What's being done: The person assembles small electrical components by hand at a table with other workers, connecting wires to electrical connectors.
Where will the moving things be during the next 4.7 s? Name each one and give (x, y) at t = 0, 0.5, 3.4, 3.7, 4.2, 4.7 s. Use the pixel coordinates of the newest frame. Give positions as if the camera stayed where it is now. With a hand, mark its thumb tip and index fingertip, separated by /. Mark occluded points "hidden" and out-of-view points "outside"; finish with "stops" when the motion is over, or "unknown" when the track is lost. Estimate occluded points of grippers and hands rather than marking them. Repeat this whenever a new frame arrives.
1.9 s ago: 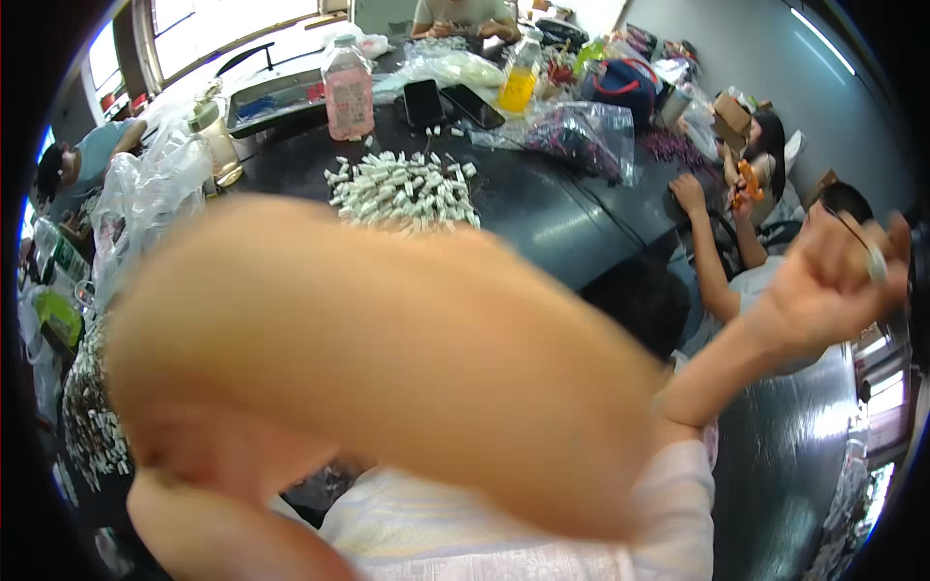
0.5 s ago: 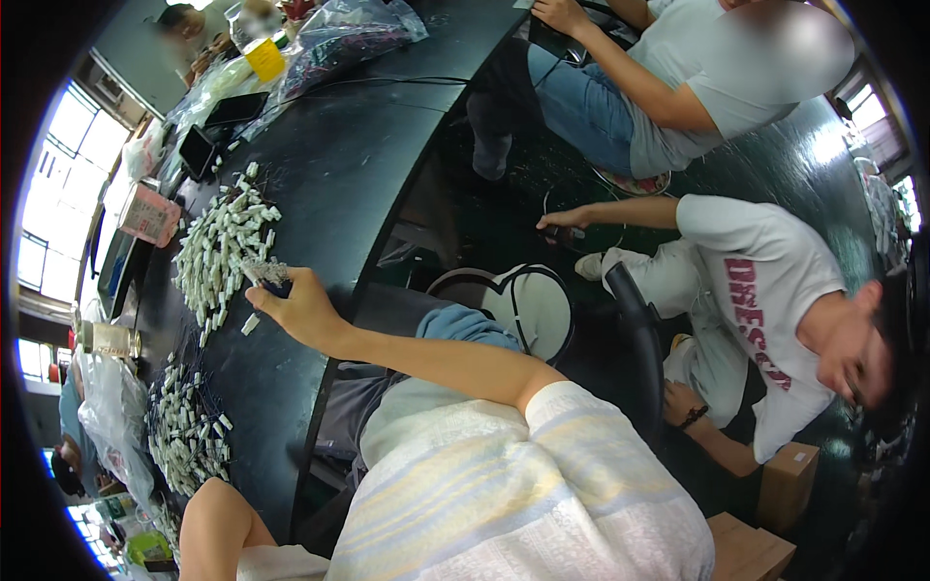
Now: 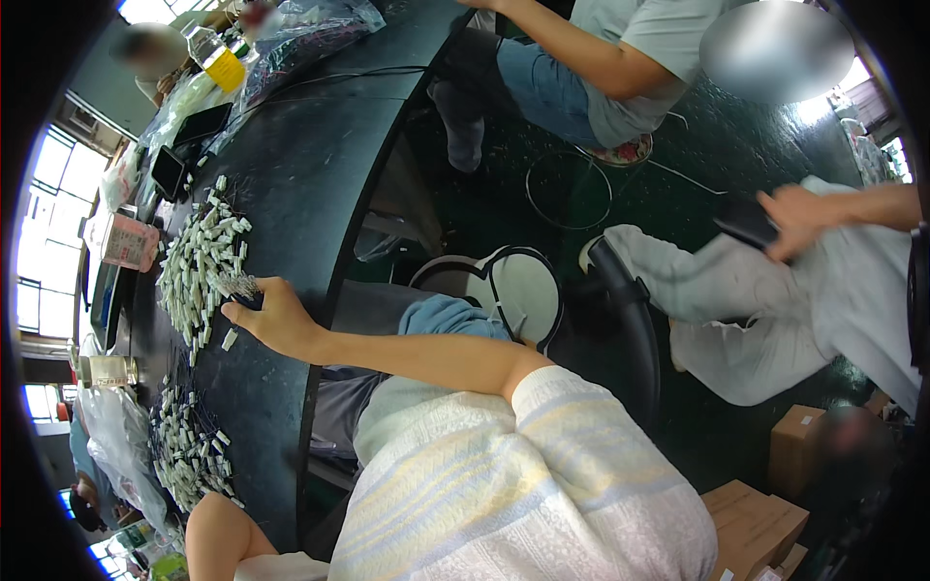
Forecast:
bundle of blue wires with metal terminals: (244, 293) (254, 253) hidden (170, 248) (217, 274) (221, 301)
white connector with wire lead: (230, 338) (235, 307) hidden (207, 313) (224, 319) (225, 334)
right hand: (226, 307)/(228, 300) (233, 267)/(247, 276) unknown

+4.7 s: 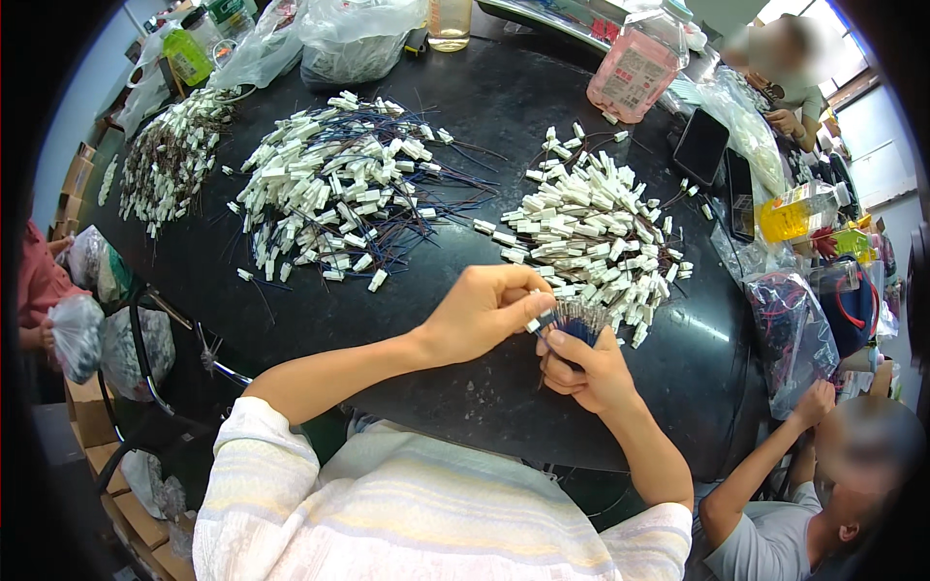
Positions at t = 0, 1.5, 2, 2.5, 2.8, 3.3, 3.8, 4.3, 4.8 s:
bundle of blue wires with metal terminals: (577, 328) (593, 331) (601, 318) (594, 318) (587, 312) (567, 305) (613, 327) (592, 324) (595, 326)
white connector with wire lead: (535, 322) (423, 174) hidden hidden hidden hidden hidden hidden hidden
single dark wire: hidden (474, 262) (474, 262) (482, 279) (499, 281) hidden hidden hidden hidden
white connector with wire lead: (484, 227) (484, 227) (484, 227) (484, 227) (484, 227) (484, 227) (484, 227) (504, 262) (524, 300)
left hand: (543, 294)/(548, 301) (415, 174)/(423, 177) (467, 269)/(476, 265) (458, 274)/(474, 259) (470, 290)/(468, 283) (527, 334)/(520, 325) (568, 290)/(601, 309) (486, 231)/(497, 221) (517, 291)/(524, 293)
right hand: (553, 334)/(546, 349) (562, 338)/(564, 357) (574, 313)/(566, 330) (567, 318)/(556, 327) (569, 312)/(557, 324) (545, 305)/(535, 321) (583, 313)/(573, 333) (562, 316)/(552, 321) (554, 328)/(559, 328)

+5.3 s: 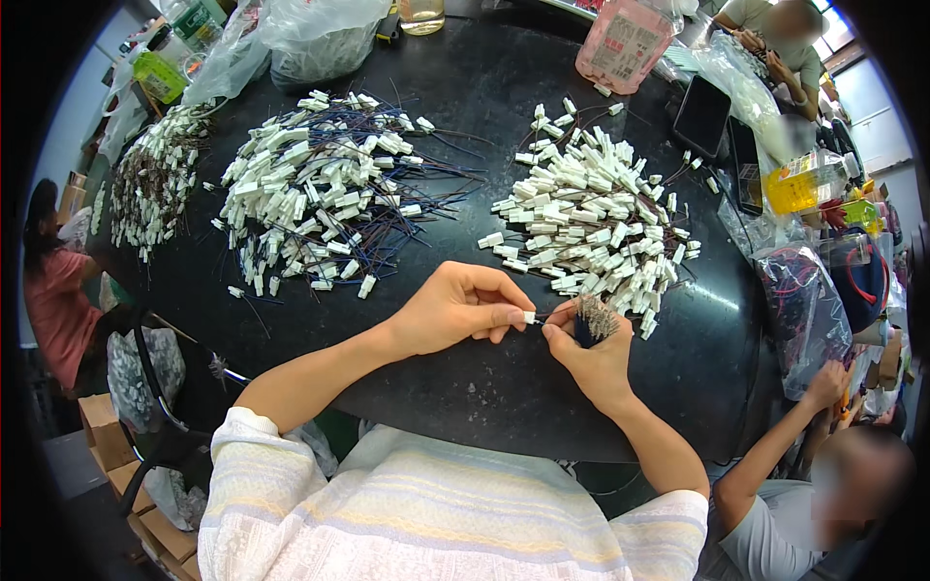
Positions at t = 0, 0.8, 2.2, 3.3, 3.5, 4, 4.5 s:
white connector with wire lead: (527, 317) (524, 320) (516, 338) (516, 346) (518, 348) (512, 342) (512, 334)
white connector with wire lead: (490, 241) (494, 245) (526, 320) (525, 311) (526, 313) (520, 325) (517, 316)
white connector with wire lead: hidden (507, 261) (507, 261) (523, 297) (525, 299) (533, 317) (531, 311)
left hand: (523, 313)/(530, 313) (486, 256)/(489, 240) (520, 326)/(523, 311) (511, 298)/(514, 287) (513, 301)/(517, 293) (522, 316)/(527, 305) (503, 270)/(507, 255)

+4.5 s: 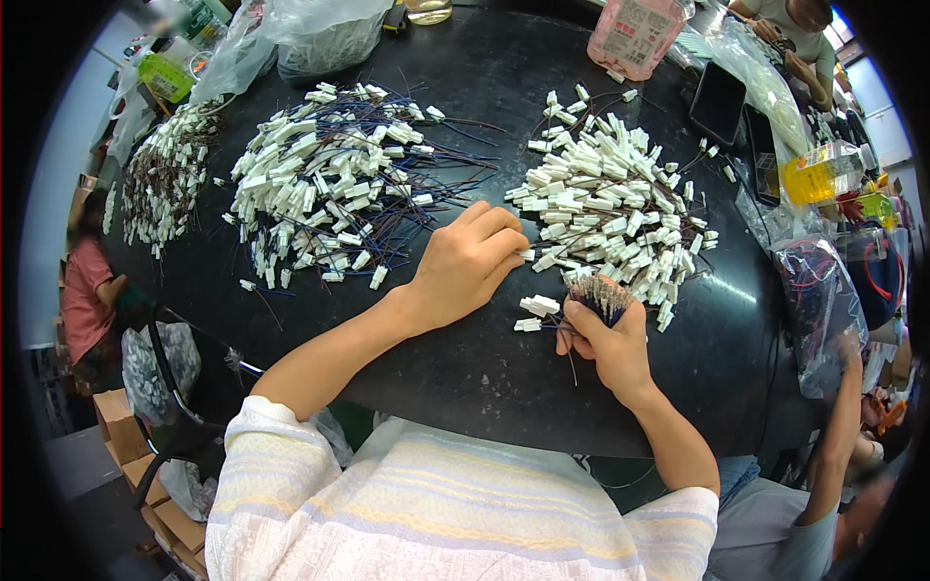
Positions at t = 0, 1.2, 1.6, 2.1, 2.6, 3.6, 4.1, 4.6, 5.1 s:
bundle of blue wires with metal terminals: (600, 302) (601, 306) (600, 307) (600, 308) (602, 306) (601, 308) (606, 304) (629, 329) (670, 291)
white connector with wire lead: (527, 254) (549, 300) (545, 308) (541, 305) hidden hidden hidden hidden hidden
white connector with wire lead: hidden hidden (535, 270) (541, 289) (547, 303) hidden hidden hidden hidden
left hand: (519, 259)/(523, 244) (525, 294)/(542, 279) (525, 277)/(533, 262) (532, 295)/(544, 279) (535, 307)/(552, 291) (533, 307)/(541, 301) (536, 302)/(539, 289) (310, 151)/(311, 145) (343, 137)/(346, 115)
right hand: (569, 304)/(571, 307) (565, 311)/(565, 313) (574, 310)/(571, 309) (566, 314)/(571, 312) (570, 313)/(572, 309) (569, 313)/(565, 308) (570, 312)/(569, 303) (597, 325)/(595, 324) (638, 280)/(631, 275)

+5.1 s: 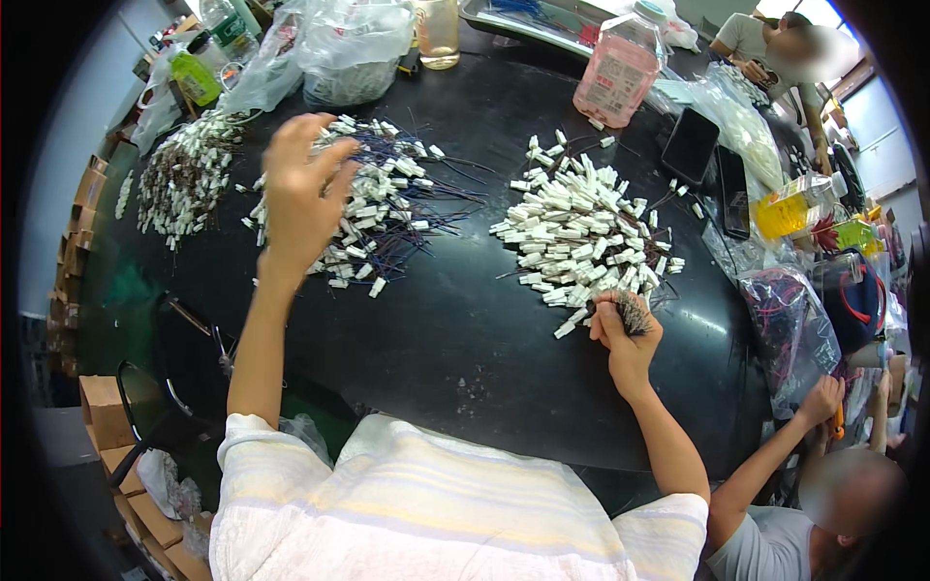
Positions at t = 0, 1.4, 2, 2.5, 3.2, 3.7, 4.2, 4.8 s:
bundle of blue wires with metal terminals: (631, 315) (574, 357) (597, 334) (595, 339) (589, 338) stops
white connector with wire lead: hidden (548, 338) (551, 344) (546, 350) (539, 349) (543, 346) (544, 351) (539, 360)
white connector with wire lead: hidden (540, 308) (540, 307) (543, 316) (549, 330) (544, 331) (542, 336) (542, 346)
white connector with wire lead: hidden (521, 280) (521, 280) (521, 280) (521, 280) (527, 291) (541, 314) (549, 328)
left hand: (352, 169)/(356, 151) (542, 335)/(547, 331) (534, 312)/(539, 301) (533, 315)/(546, 313) (545, 330)/(549, 323) (524, 298)/(526, 288) (532, 317)/(534, 306) (529, 334)/(541, 323)
right hand: (601, 305)/(595, 301) (558, 351)/(562, 339) (571, 338)/(575, 334) (567, 342)/(572, 340) (562, 340)/(568, 338) stops

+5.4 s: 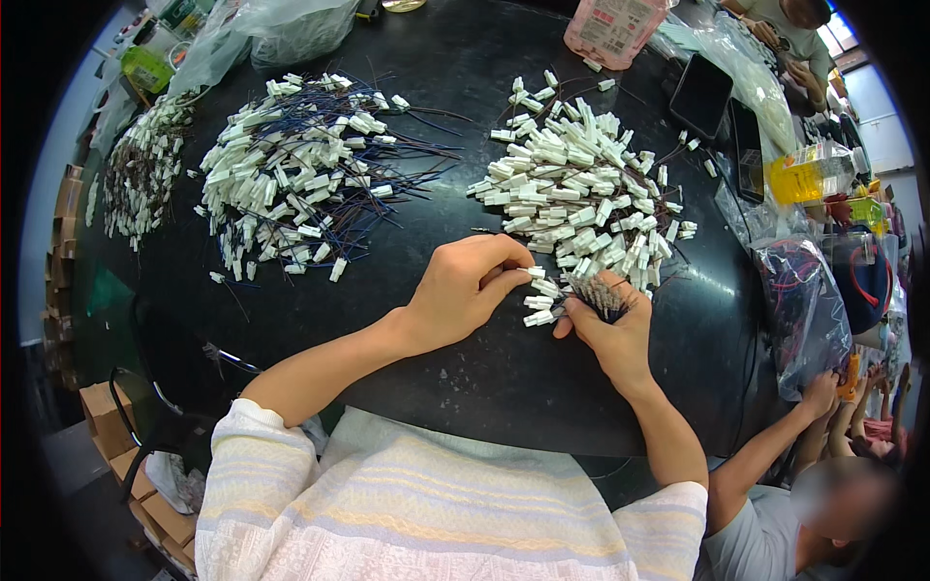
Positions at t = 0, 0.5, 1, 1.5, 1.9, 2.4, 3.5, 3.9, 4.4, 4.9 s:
bundle of blue wires with metal terminals: (597, 299) (597, 298) (582, 302) (601, 293) (597, 294) (597, 293) (600, 295) (593, 295) (577, 303) (538, 262)
white connector with wire lead: (539, 318) (535, 327) (531, 330) (546, 315) (540, 316) (538, 319) (539, 323) (535, 324) (525, 333) hidden
white connector with wire lead: (533, 272) (545, 295) (548, 299) hidden hidden hidden hidden hidden hidden hidden
left hand: (523, 277)/(525, 263) (515, 295)/(533, 284) (521, 299)/(539, 287) (535, 261)/(536, 242) (528, 271)/(527, 263) (526, 282)/(536, 270) (515, 269)/(521, 253) (517, 278)/(526, 266) (512, 277)/(525, 267) (474, 236)/(484, 227)
right hand: (569, 301)/(570, 301) (567, 304)/(568, 302) (559, 310)/(559, 302) (577, 297)/(576, 288) (570, 301)/(570, 294) (570, 302)/(569, 296) (571, 300)/(570, 295) (566, 301)/(568, 295) (554, 311)/(559, 306) (518, 275)/(523, 277)

